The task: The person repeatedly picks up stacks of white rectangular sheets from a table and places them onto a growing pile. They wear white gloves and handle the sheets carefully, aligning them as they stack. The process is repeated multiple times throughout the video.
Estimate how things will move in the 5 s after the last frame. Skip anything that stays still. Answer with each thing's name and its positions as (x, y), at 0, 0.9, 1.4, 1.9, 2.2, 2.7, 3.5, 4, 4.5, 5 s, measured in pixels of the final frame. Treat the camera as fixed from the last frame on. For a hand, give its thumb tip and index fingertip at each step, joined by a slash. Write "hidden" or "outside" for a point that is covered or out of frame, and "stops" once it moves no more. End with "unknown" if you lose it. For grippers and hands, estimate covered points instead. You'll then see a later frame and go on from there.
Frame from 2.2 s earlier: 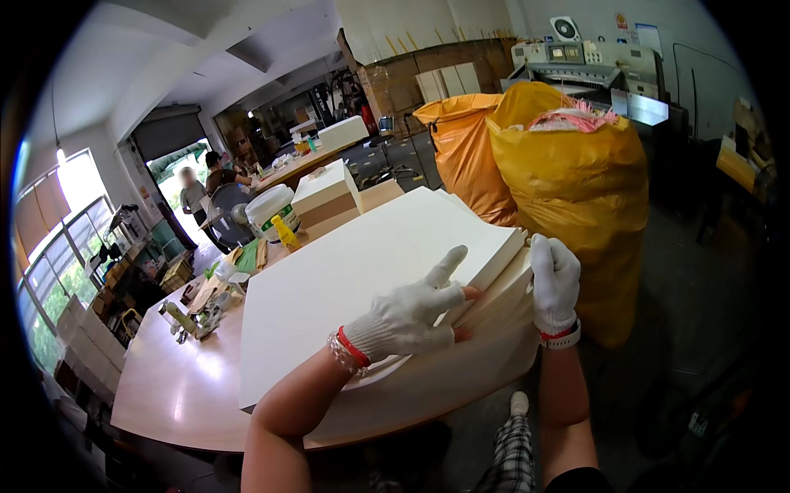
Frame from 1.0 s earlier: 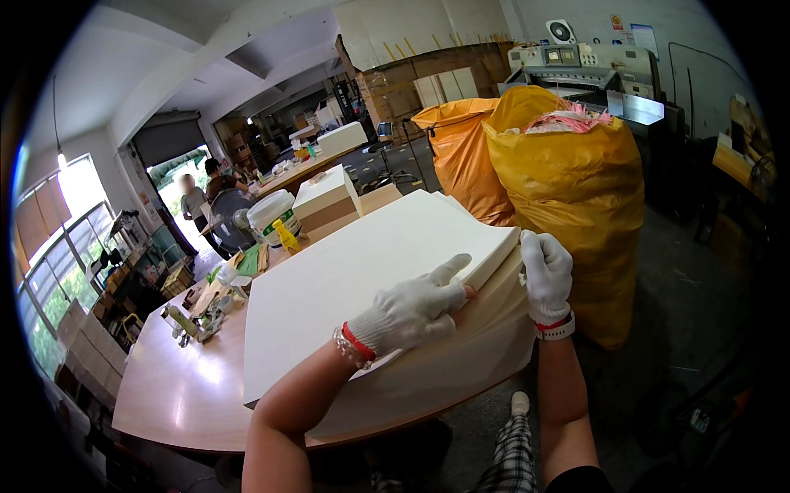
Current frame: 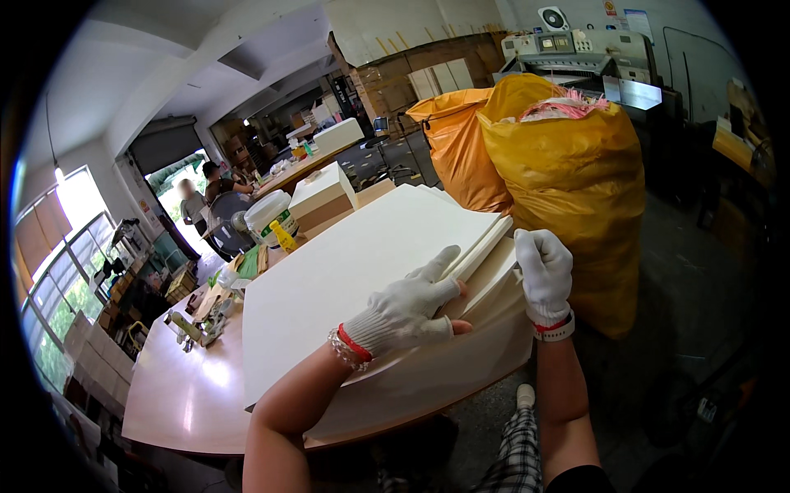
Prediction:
left hand: (454, 322)/(457, 296) (444, 317)/(464, 291) (436, 301)/(474, 271) (453, 325)/(462, 272) (451, 329)/(461, 294) (445, 321)/(463, 285) (426, 318)/(440, 314) (453, 319)/(457, 299) (436, 311)/(457, 291) (448, 322)/(463, 293)
right hand: (517, 235)/(520, 253) (523, 236)/(520, 248) (514, 256)/(518, 253) (520, 234)/(523, 255) (520, 234)/(523, 255) (519, 236)/(522, 257) (516, 242)/(514, 251) stops

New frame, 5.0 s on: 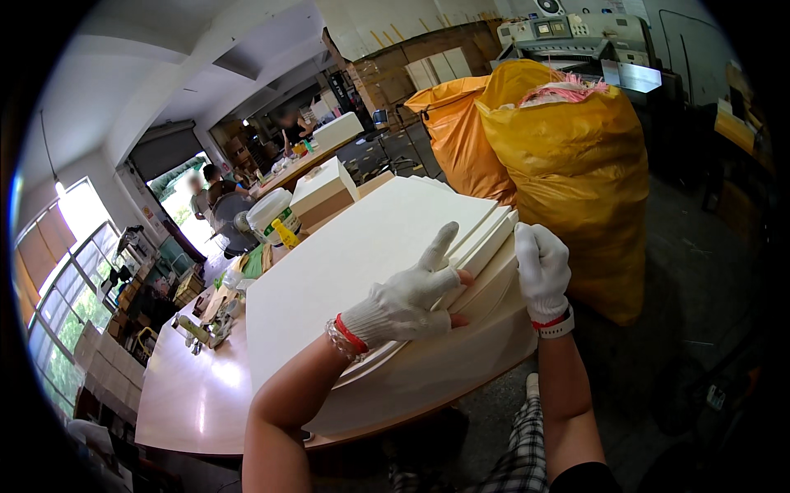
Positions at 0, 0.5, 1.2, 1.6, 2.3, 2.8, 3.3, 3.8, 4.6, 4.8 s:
fanned batch of white sheets: (362, 269) (358, 270) (358, 270) (361, 271) (324, 291) (295, 293) (319, 300) (211, 395) (227, 407) (225, 402)
left hand: (451, 315)/(465, 284) (442, 306)/(472, 279) (443, 315)/(470, 290) (456, 326)/(470, 293) (435, 390)/(437, 337) (243, 351)/(283, 347) (290, 314)/(300, 308) (219, 437)/(217, 417) (244, 442)/(247, 445) (243, 436)/(245, 441)
right hand: (520, 232)/(518, 243) (517, 229)/(522, 247) (518, 228)/(520, 245) (522, 231)/(524, 246) (433, 316)/(417, 295) (326, 318)/(342, 301) (395, 335)/(392, 320) (320, 414)/(311, 401) (282, 391)/(283, 394) (277, 388)/(279, 388)

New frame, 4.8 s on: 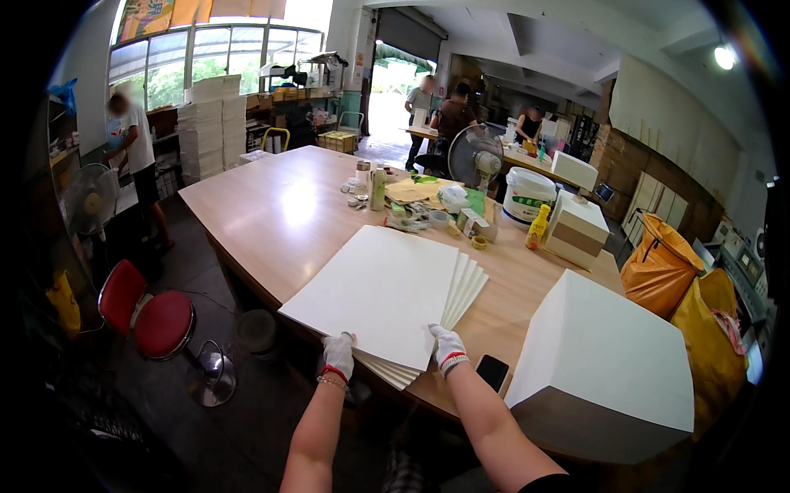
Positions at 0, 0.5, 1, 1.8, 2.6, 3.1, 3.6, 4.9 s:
fanned batch of white sheets: (377, 292) (404, 294) stops
left hand: (350, 333)/(339, 334) (350, 367)/(326, 348) (633, 418)/(649, 404) (658, 407)/(654, 402) (658, 418)/(672, 399) (653, 413)/(670, 402) (657, 408)/(677, 397) (663, 409)/(667, 399)
right hand: (432, 327)/(426, 326) (496, 429)/(482, 428) (694, 426)/(697, 421) (709, 388)/(699, 399) (707, 393)/(696, 399) (707, 393)/(698, 399) (707, 390)/(696, 401) (703, 397)/(700, 395)

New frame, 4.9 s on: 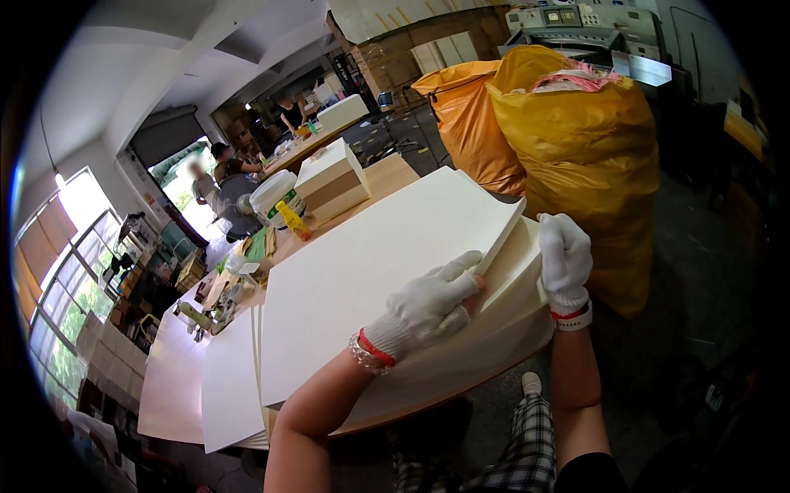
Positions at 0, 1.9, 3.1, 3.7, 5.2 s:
left hand: (473, 304)/(480, 279) (463, 314)/(495, 278) (481, 320)/(481, 282) (463, 309)/(491, 276) (471, 320)/(480, 293)

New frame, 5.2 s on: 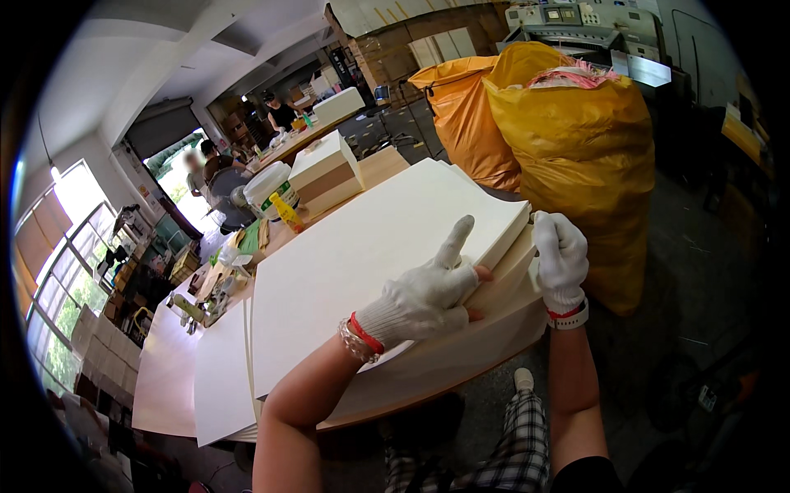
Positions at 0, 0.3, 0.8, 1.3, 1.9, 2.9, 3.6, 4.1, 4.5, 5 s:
fanned batch of white sheets: (370, 259) (371, 258) (375, 257) (374, 256) (375, 257) (371, 255) (376, 255) (356, 261) (340, 273) (312, 285)
left hand: (464, 312)/(473, 286) (461, 308)/(476, 284) (477, 303)/(483, 276) (461, 298)/(489, 275) (459, 305)/(480, 280) (465, 296)/(497, 253) (470, 314)/(484, 280) (467, 284)/(487, 235) (482, 298)/(472, 217) (325, 427)/(340, 413)
right hand: (537, 224)/(530, 221) (538, 222)/(534, 230) (540, 224)/(538, 235) (531, 225)/(532, 240) (537, 225)/(535, 239) (538, 248)/(530, 228) (543, 223)/(541, 238) (542, 224)/(544, 249) (531, 270)/(507, 243) (377, 354)/(346, 323)

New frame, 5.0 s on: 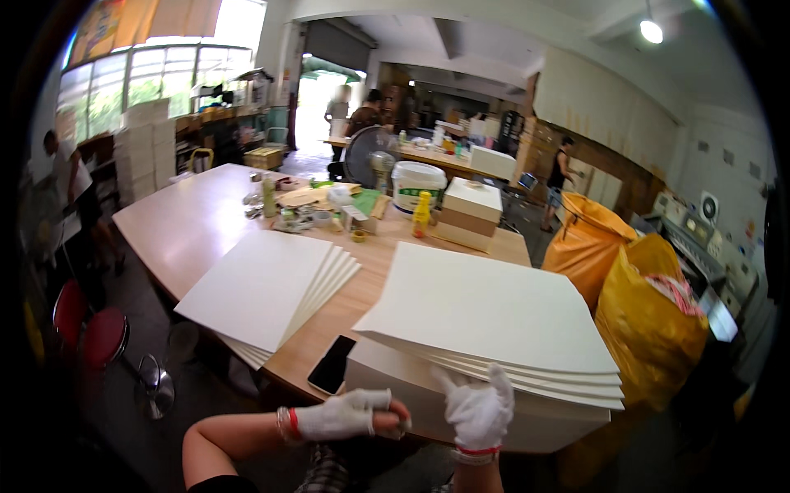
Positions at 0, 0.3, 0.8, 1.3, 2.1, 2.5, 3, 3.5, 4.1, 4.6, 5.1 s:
fanned batch of white sheets: (488, 311) (478, 300) (477, 332) (279, 273) (259, 285) (264, 280) stops
left hand: (397, 422)/(408, 416) (360, 267)/(393, 296) (413, 315)/(416, 305) (219, 321)/(216, 293) (222, 323)/(220, 323) (230, 324)/(228, 298) (541, 415)/(545, 402) (542, 401)/(545, 398) (544, 409)/(550, 389) (545, 400)/(562, 381) (541, 395)/(573, 378)
right hand: (506, 393)/(494, 356) (514, 357)/(503, 338) (522, 415)/(534, 397) (355, 344)/(343, 334) (288, 326)/(297, 327) (443, 417)/(427, 415) (604, 407)/(599, 414) (608, 366)/(614, 355) (614, 370)/(622, 359) stops

